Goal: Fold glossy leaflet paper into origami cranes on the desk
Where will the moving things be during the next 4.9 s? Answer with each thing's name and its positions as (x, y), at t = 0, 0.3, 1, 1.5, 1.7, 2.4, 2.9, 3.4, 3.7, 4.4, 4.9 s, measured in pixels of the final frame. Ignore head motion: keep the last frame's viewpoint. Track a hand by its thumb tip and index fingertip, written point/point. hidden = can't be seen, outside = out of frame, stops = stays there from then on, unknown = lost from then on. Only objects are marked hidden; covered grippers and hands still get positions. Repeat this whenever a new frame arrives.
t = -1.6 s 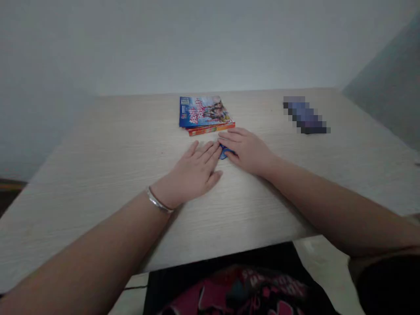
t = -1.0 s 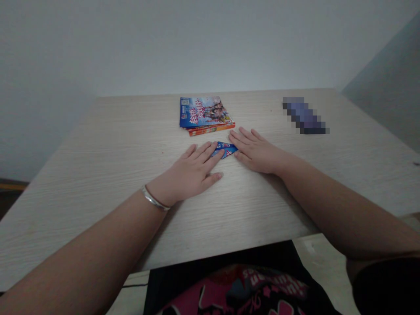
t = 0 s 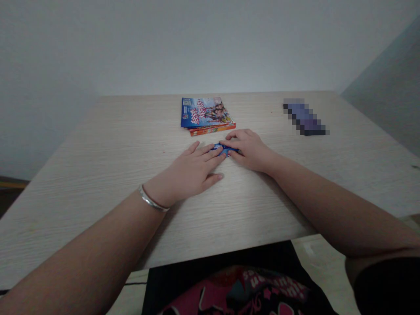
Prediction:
folded blue glossy leaflet paper: (223, 151) (223, 149) (220, 150) (220, 149) (219, 150) (217, 155) stops
left hand: (222, 177)/(225, 156) (222, 179)/(227, 156) (216, 165)/(219, 160) (217, 161)/(215, 161) (216, 161)/(215, 160) (213, 163)/(210, 165) (213, 162)/(211, 164) (211, 159)/(207, 166) (211, 159)/(208, 165) stops
right hand: (228, 151)/(219, 143) (239, 145)/(227, 139) (225, 158)/(222, 158) (226, 156)/(225, 156) (225, 156)/(224, 157) (220, 162)/(221, 162) stops

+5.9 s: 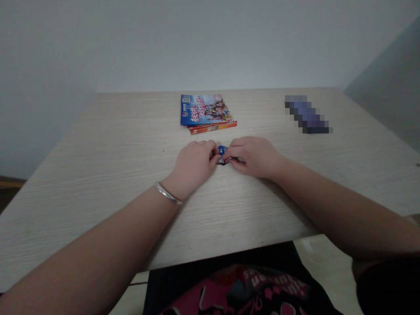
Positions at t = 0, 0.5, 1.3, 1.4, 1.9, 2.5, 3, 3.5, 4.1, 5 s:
folded blue glossy leaflet paper: (222, 155) (225, 153) (223, 145) (223, 145) (225, 145) (225, 144) (223, 148) (223, 154) stops
left hand: (215, 155)/(214, 158) (215, 161)/(216, 163) (218, 160)/(217, 155) (218, 161)/(216, 155) (217, 160)/(214, 154) (215, 159)/(213, 157) (215, 151)/(211, 139) (211, 152)/(213, 153) (222, 160)/(220, 157) (216, 160)/(214, 163)
right hand: (231, 160)/(224, 162) (234, 161)/(226, 163) (234, 152)/(228, 153) (235, 152)/(229, 153) (240, 150)/(234, 152) (240, 149)/(236, 152) (228, 153)/(224, 140) (232, 152)/(222, 152) (231, 157)/(224, 157) (224, 161)/(225, 157)

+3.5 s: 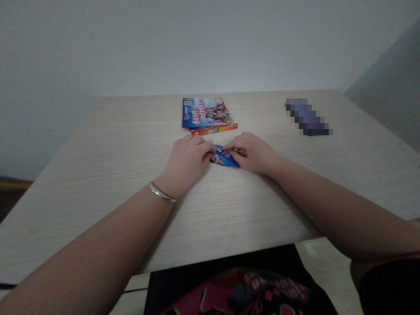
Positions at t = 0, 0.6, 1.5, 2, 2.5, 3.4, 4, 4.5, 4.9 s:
left hand: (210, 153)/(212, 154) (221, 162)/(219, 159) (215, 162)/(213, 164) (216, 160)/(212, 165) (215, 157)/(211, 163) (214, 156)/(212, 159) (219, 162)/(222, 156) (221, 165)/(222, 159) (220, 165)/(222, 157)
right hand: (231, 153)/(221, 153) (229, 159)/(223, 159) (223, 162)/(224, 159) (222, 160)/(223, 161) (225, 157)/(226, 158) (224, 158)/(225, 158) (230, 150)/(230, 150) stops

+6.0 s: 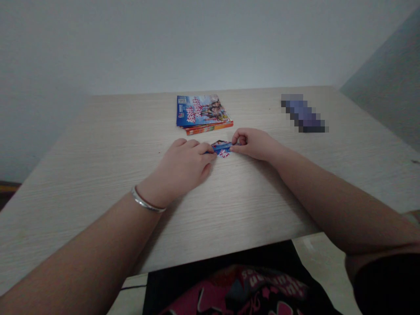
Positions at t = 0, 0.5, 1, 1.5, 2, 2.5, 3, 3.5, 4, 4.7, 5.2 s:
folded blue glossy leaflet paper: (222, 148) (221, 148) (218, 152) (216, 156) (218, 152) stops
left hand: (211, 163)/(213, 161) (211, 157)/(212, 158) (209, 155)/(203, 142) (210, 159)/(209, 151) (209, 155)/(211, 145) (211, 160)/(213, 161) (209, 160)/(210, 160) (211, 157)/(206, 164) (210, 154)/(205, 160) (210, 155)/(207, 160) (207, 158)/(211, 160)
right hand: (231, 150)/(234, 147) (233, 146)/(232, 146) (226, 146)/(227, 147) (222, 150)/(219, 148) (223, 151)/(222, 153) (222, 158)/(220, 160) (219, 159)/(219, 160) (220, 155)/(221, 159) (220, 156)/(217, 156) (220, 157)/(219, 158) (221, 157)/(222, 159)

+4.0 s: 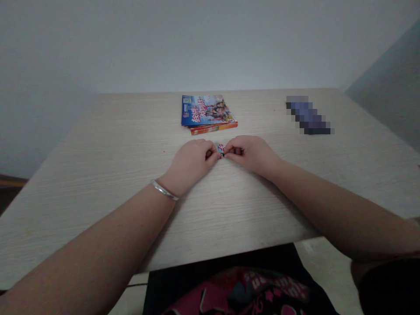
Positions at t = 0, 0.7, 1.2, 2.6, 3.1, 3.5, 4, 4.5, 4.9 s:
folded blue glossy leaflet paper: (221, 151) (223, 151) (224, 151) (223, 148) (225, 146) stops
left hand: (217, 153)/(212, 159) (217, 155)/(214, 159) (215, 157)/(218, 160) (216, 158)/(218, 157) (221, 163)/(222, 156) (222, 165)/(226, 155) (222, 161)/(222, 158) (218, 158)/(216, 157) (215, 159)/(214, 157)
right hand: (227, 156)/(224, 156) (227, 157)/(225, 158) (228, 156)/(229, 158) (228, 155)/(229, 157) (233, 151)/(230, 151) (236, 152)/(231, 154) (242, 153)/(236, 156) (244, 152)/(236, 154) (245, 152)/(237, 154)

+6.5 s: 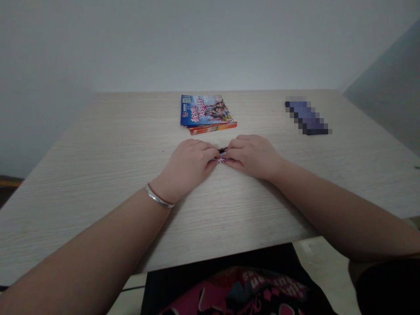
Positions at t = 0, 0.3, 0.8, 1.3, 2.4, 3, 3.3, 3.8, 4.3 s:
left hand: (216, 160)/(216, 159) (216, 160)/(217, 162) (218, 158)/(214, 163) (217, 158)/(214, 162) (216, 155)/(213, 158) (221, 158)/(221, 157) (220, 159)/(223, 154) (220, 162)/(225, 154) (217, 156)/(213, 159)
right hand: (224, 162)/(228, 160) (224, 158)/(226, 160) (226, 156)/(225, 159) (227, 159)/(224, 161) (227, 157)/(227, 159) (232, 152)/(233, 154) (232, 152)/(232, 153) (233, 151)/(232, 153) (230, 154)/(228, 153)

